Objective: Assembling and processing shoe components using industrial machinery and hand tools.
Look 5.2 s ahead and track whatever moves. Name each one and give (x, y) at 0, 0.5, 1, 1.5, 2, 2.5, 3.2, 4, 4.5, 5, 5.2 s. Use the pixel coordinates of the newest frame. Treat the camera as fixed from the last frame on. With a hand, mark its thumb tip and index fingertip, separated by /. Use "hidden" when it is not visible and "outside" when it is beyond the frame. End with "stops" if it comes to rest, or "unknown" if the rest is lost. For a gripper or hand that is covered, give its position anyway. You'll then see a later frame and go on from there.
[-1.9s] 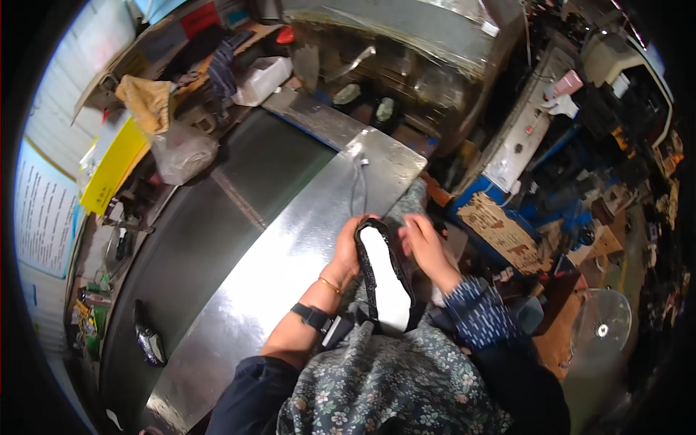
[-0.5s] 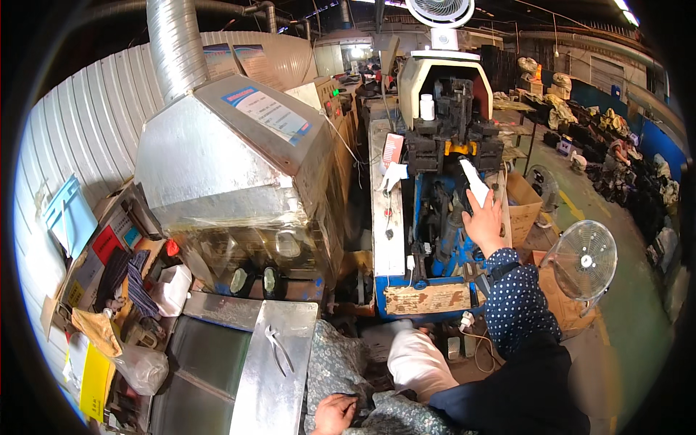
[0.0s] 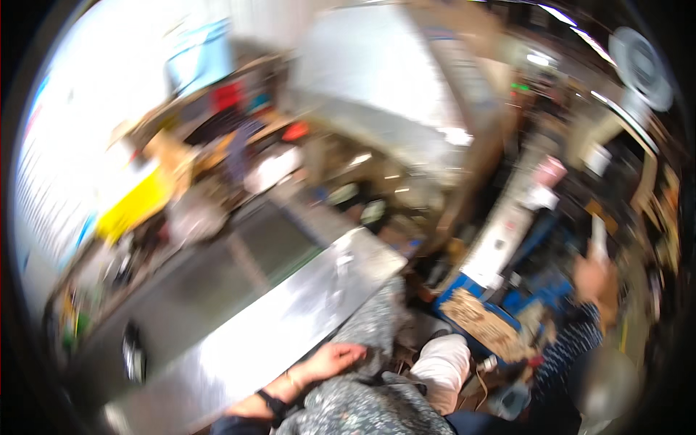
black patent shoe with white insole: (134, 351) (134, 351) (140, 331) (156, 334) (220, 307) (361, 368) (370, 370) (356, 350) (362, 352) (361, 348) (322, 315)
left hand: (358, 357)/(364, 354) (168, 373)/(151, 370) (145, 330)/(128, 329) (157, 327)/(147, 325) (226, 327)/(220, 306) (379, 352)/(374, 305) (374, 338)/(372, 324) (354, 322)/(345, 326) (374, 296)/(363, 313) (348, 368)/(354, 352) (313, 333)/(308, 301)
right hand: (581, 259)/(593, 242) (527, 274)/(536, 259) (493, 389)/(498, 382) (450, 376)/(455, 370) (367, 316)/(368, 298) (364, 329)/(370, 314) (390, 343)/(385, 355) (359, 345)/(382, 335) (385, 296)/(389, 301) (387, 284)/(381, 289) (460, 280)/(462, 276)

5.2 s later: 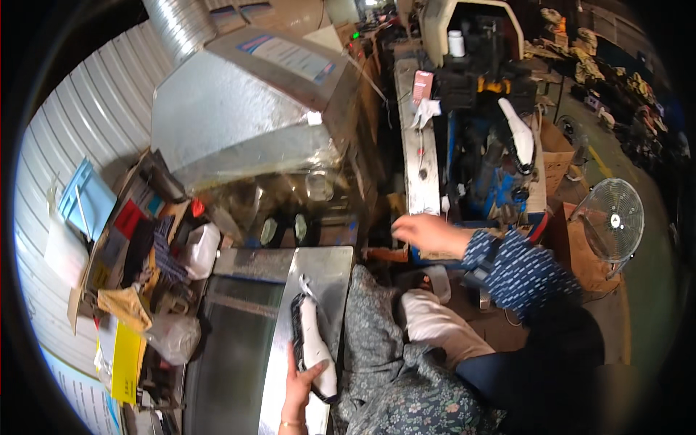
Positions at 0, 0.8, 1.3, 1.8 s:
black patent shoe with white insole: (517, 136) (379, 278) (390, 356) (310, 226)
black patent shoe with white insole: (314, 346) (291, 351) (291, 351) (299, 352)
left hand: (320, 365)/(297, 343) (333, 301)/(346, 283) (353, 360)/(338, 346) (298, 341)/(275, 334)
right hand: (397, 235)/(398, 229) (403, 332)/(413, 285) (421, 339)/(402, 340) (311, 304)/(309, 290)

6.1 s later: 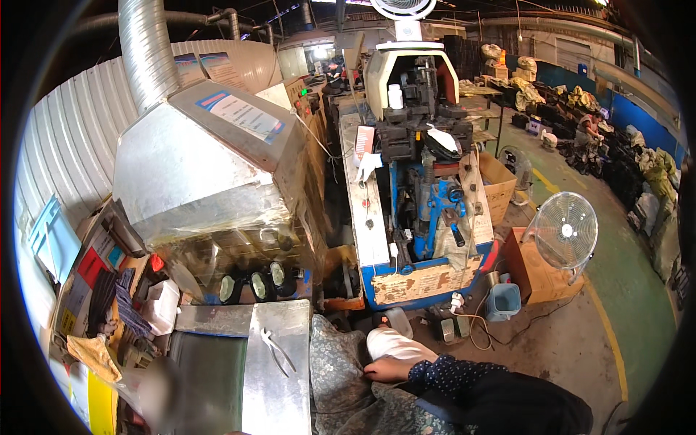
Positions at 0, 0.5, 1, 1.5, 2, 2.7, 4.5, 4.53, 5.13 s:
black patent shoe with white insole: (443, 142) (443, 142) (443, 142) (443, 142) (438, 168) (309, 386) (255, 284) (257, 277) (257, 277)
right hand: (367, 376)/(368, 374) (369, 375)/(366, 373) (369, 371)/(365, 369) (429, 275)/(425, 274) (449, 183)/(453, 157) (357, 370)/(342, 346) (260, 295)/(252, 272) (268, 294)/(262, 271) (281, 322)/(277, 311)

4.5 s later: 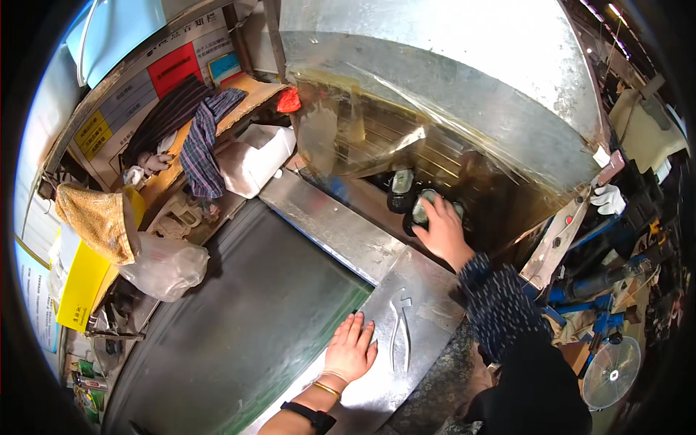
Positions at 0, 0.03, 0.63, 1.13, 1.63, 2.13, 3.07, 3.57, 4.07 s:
black patent shoe with white insole: (421, 212) (435, 206) stops
left hand: (376, 345)/(373, 325) (376, 345)/(374, 325) (372, 342)/(369, 322) (372, 353)/(364, 332) (365, 399)/(356, 381) (461, 430)/(468, 416) (452, 421)/(459, 409) (462, 431)/(468, 419) (466, 430)/(472, 417)
right hand: (418, 230)/(428, 196) (428, 237)/(441, 204) (431, 293)/(432, 273) (412, 423)/(406, 407) (410, 425)/(404, 408) (405, 410)/(394, 397) (406, 410)/(395, 396) (406, 420)/(397, 408) (391, 382)/(391, 369)

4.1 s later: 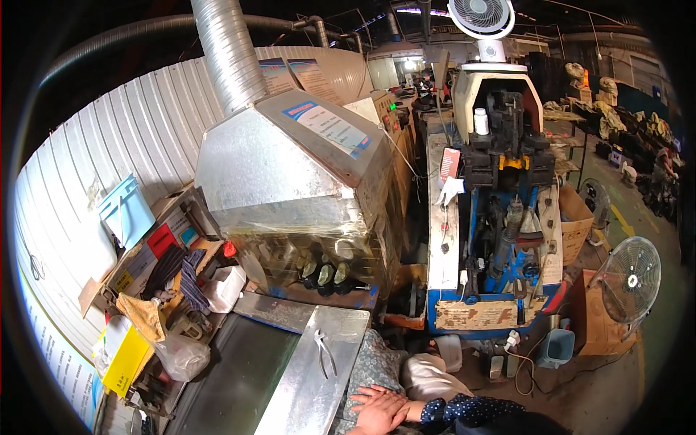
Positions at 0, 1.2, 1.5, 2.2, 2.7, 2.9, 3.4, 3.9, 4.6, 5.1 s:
black patent shoe with white insole: hidden hidden hidden hidden hidden hidden hidden outside outside (202, 434)

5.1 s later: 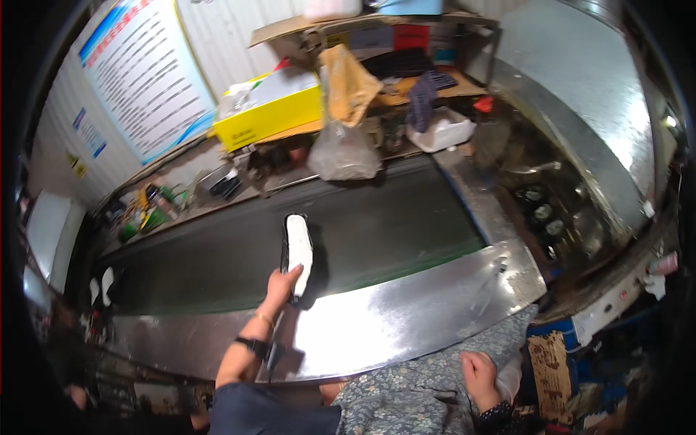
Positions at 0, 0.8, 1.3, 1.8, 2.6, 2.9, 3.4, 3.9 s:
black patent shoe with white insole: (297, 256) (519, 415) (512, 386) (499, 385) (492, 370) (507, 359) (623, 362) hidden
left hand: (300, 268)/(298, 268) (507, 338)/(509, 349) (498, 348)/(505, 326) (495, 352)/(500, 335) (470, 345)/(465, 337) (481, 315)/(497, 326) (458, 384)/(466, 378) (460, 380)/(466, 377)
right hand: (464, 362)/(463, 358) (495, 376)/(508, 360) (491, 371)/(492, 362) (488, 367)/(495, 364) (482, 363)/(508, 346) (507, 343)/(513, 323) (595, 400)/(621, 378) unknown

